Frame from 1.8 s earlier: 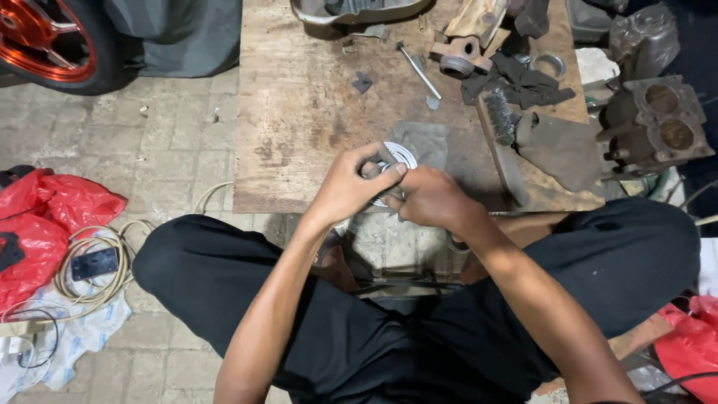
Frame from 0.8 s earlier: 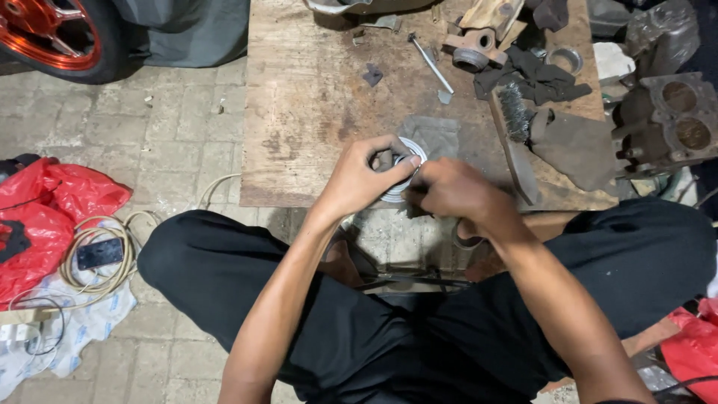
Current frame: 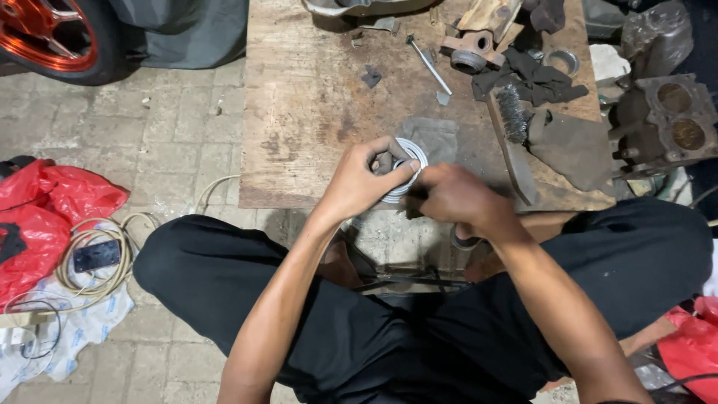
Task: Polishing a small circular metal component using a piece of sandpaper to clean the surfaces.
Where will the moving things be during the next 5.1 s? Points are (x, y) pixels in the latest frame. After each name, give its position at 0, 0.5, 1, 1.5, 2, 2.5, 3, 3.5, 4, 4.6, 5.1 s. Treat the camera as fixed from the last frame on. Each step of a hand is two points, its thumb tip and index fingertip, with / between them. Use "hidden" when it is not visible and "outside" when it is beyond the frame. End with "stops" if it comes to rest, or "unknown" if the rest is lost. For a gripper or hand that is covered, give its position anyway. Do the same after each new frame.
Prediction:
small dark piece of sandpaper: (415, 196) (401, 197) (389, 199) (394, 190) (400, 197) (406, 197) (393, 194) (396, 194) (404, 198) (393, 194) (393, 195)
left hand: (415, 171)/(409, 166) (415, 166)/(406, 163) (411, 159)/(405, 158) (411, 156)/(405, 158) (403, 159)/(405, 161) (401, 149)/(403, 155) stops
right hand: (409, 215)/(416, 203) (399, 206)/(412, 202) (394, 204)/(406, 201) (399, 204)/(409, 201) (401, 203)/(415, 208) (400, 202)/(414, 204) (394, 200)/(406, 200) stops

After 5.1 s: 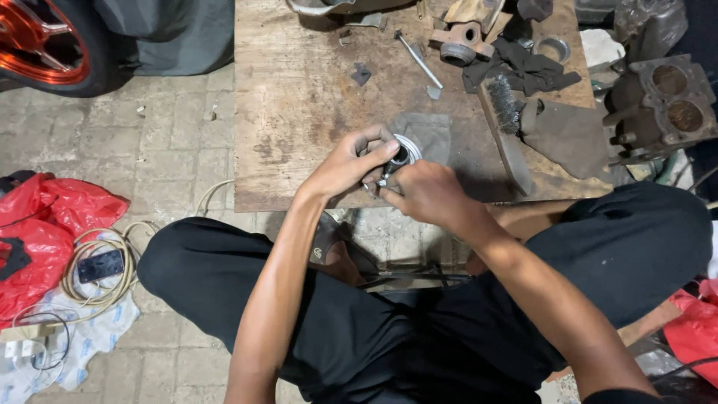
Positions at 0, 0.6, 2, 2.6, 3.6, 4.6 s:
small dark piece of sandpaper: (392, 190) (403, 189) (431, 193) (428, 196) (439, 189) (435, 189)
left hand: (393, 144)/(395, 150) (392, 145)/(395, 151) (391, 156)/(395, 155) (393, 161)/(392, 156) (399, 146)/(394, 145) (393, 179)/(389, 164)
right hand: (391, 195)/(403, 195) (397, 196)/(405, 195) (436, 180)/(447, 196) (433, 191)/(463, 205) (432, 169)/(454, 184) (430, 191)/(447, 185)

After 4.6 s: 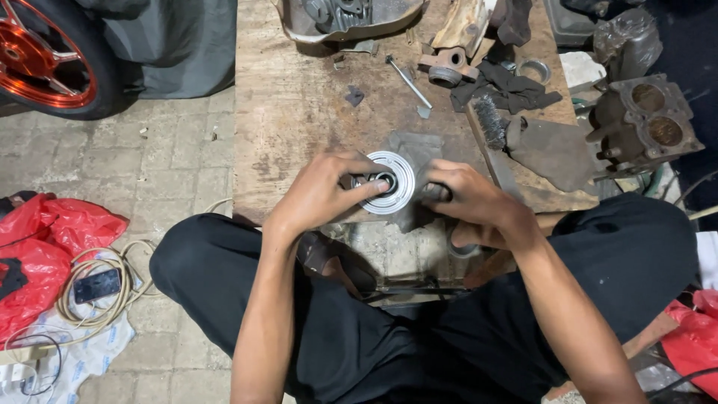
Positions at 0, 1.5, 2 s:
left hand: (384, 188)/(380, 175) (384, 196)/(390, 185) (382, 203)/(393, 191)
right hand: (420, 201)/(435, 195) (401, 205)/(408, 173) (406, 207)/(423, 186)

